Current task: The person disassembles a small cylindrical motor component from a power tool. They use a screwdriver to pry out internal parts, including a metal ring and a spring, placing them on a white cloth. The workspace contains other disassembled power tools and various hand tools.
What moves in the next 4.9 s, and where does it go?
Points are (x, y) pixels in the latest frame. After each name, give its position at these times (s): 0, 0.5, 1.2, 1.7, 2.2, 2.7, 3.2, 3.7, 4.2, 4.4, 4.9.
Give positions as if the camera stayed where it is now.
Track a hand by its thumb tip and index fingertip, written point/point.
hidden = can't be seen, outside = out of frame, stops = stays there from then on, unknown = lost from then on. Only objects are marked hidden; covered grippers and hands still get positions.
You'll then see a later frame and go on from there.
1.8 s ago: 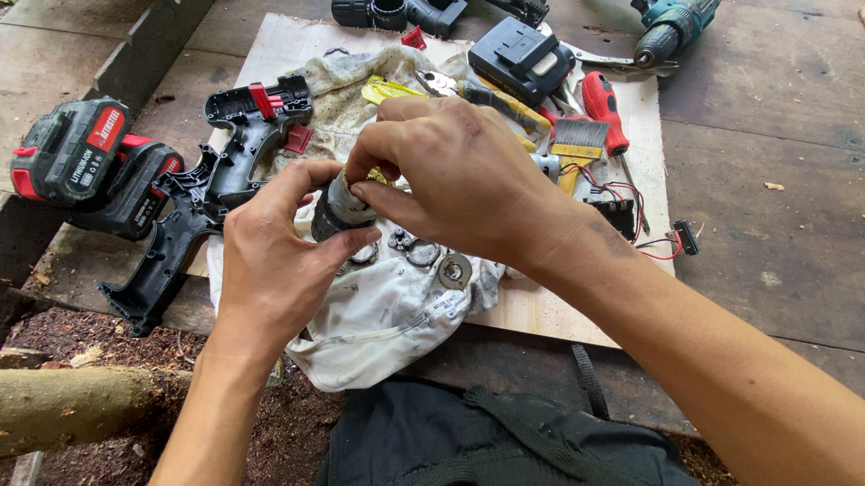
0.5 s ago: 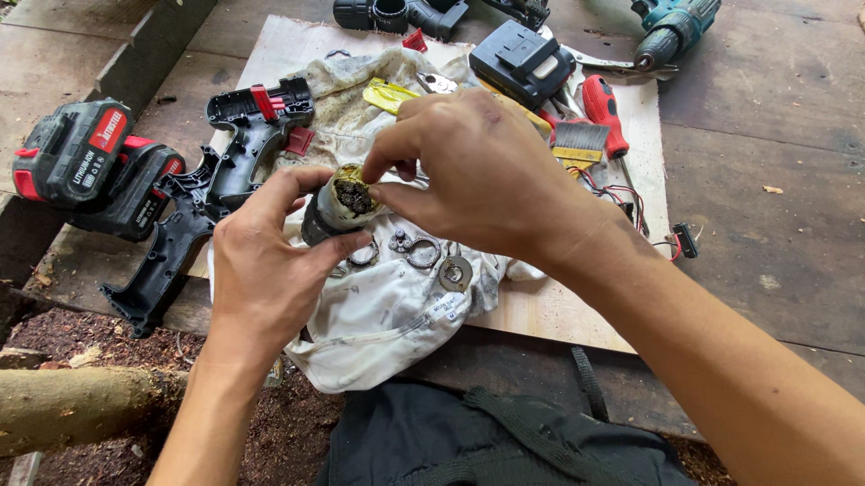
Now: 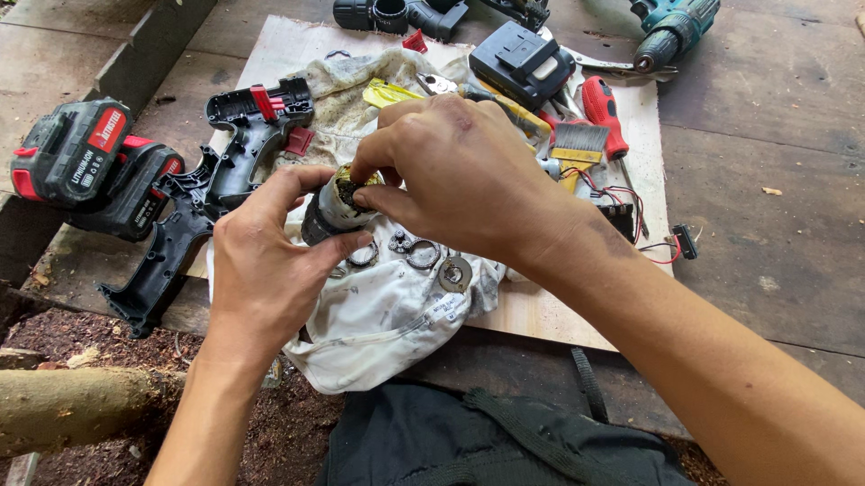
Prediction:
grey and black cylindrical drill gearbox: (338, 207) (336, 207) (340, 203) (339, 209) (341, 213) (332, 194) (321, 182) (324, 188) (327, 190) (325, 194) (326, 197)
left hand: (370, 236)/(334, 173) (371, 235)/(335, 170) (369, 232)/(336, 172) (373, 236)/(343, 176) (376, 239)/(344, 179) (363, 220)/(325, 166) (352, 207)/(318, 155) (350, 213)/(317, 158) (359, 217)/(321, 157) (365, 218)/(329, 161) (369, 220)/(331, 164)
right hand: (363, 196)/(366, 173) (351, 196)/(351, 173) (379, 186)/(373, 164) (370, 200)/(381, 185) (373, 205)/(383, 193) (429, 186)/(437, 185) (427, 231)/(438, 224) (428, 226)/(432, 218) (367, 173)/(369, 161) (355, 188)/(358, 175) (351, 178)/(356, 164)

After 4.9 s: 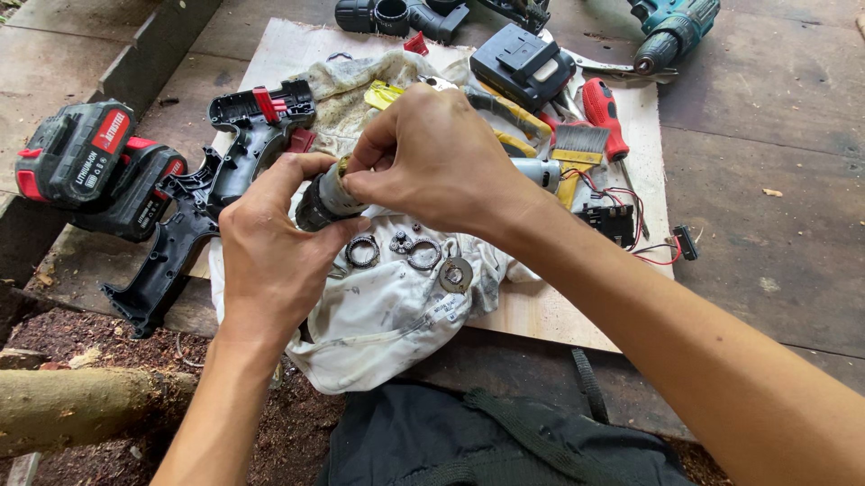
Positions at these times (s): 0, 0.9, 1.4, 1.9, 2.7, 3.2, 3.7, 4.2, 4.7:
right hand: (352, 178)/(358, 164) (365, 188)/(373, 176) (359, 185)/(370, 178) (365, 173)/(361, 159) (351, 185)/(345, 168) (413, 161)/(418, 159) (426, 213)/(426, 203) (380, 161)/(383, 151) (360, 191)/(354, 176)

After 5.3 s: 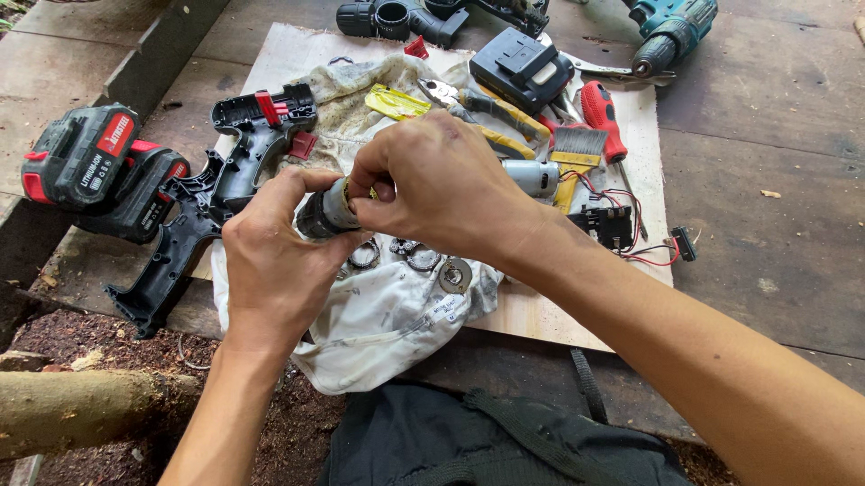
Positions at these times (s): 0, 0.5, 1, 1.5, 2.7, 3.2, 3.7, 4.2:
grey and black cylindrical drill gearbox: (328, 211) (330, 210) (327, 211) (328, 209) (331, 196) (319, 188) (270, 117) (266, 123)
pliers with yellow and grey handles: (484, 115) (484, 115) (484, 115) (484, 115) (457, 104) (481, 72) (451, 152) (414, 213)
left hand: (365, 223)/(334, 179) (367, 225)/(335, 181) (366, 226)/(334, 180) (366, 225)/(335, 179) (363, 218)/(321, 173) (348, 212)/(310, 165) (307, 138)/(270, 102) (293, 142)/(269, 93)
right hand: (363, 202)/(365, 192) (365, 200)/(358, 190) (366, 192)/(358, 182) (367, 179)/(366, 178) (468, 128)/(495, 104) (457, 68)/(439, 73) (447, 191)/(419, 181) (419, 245)/(389, 247)

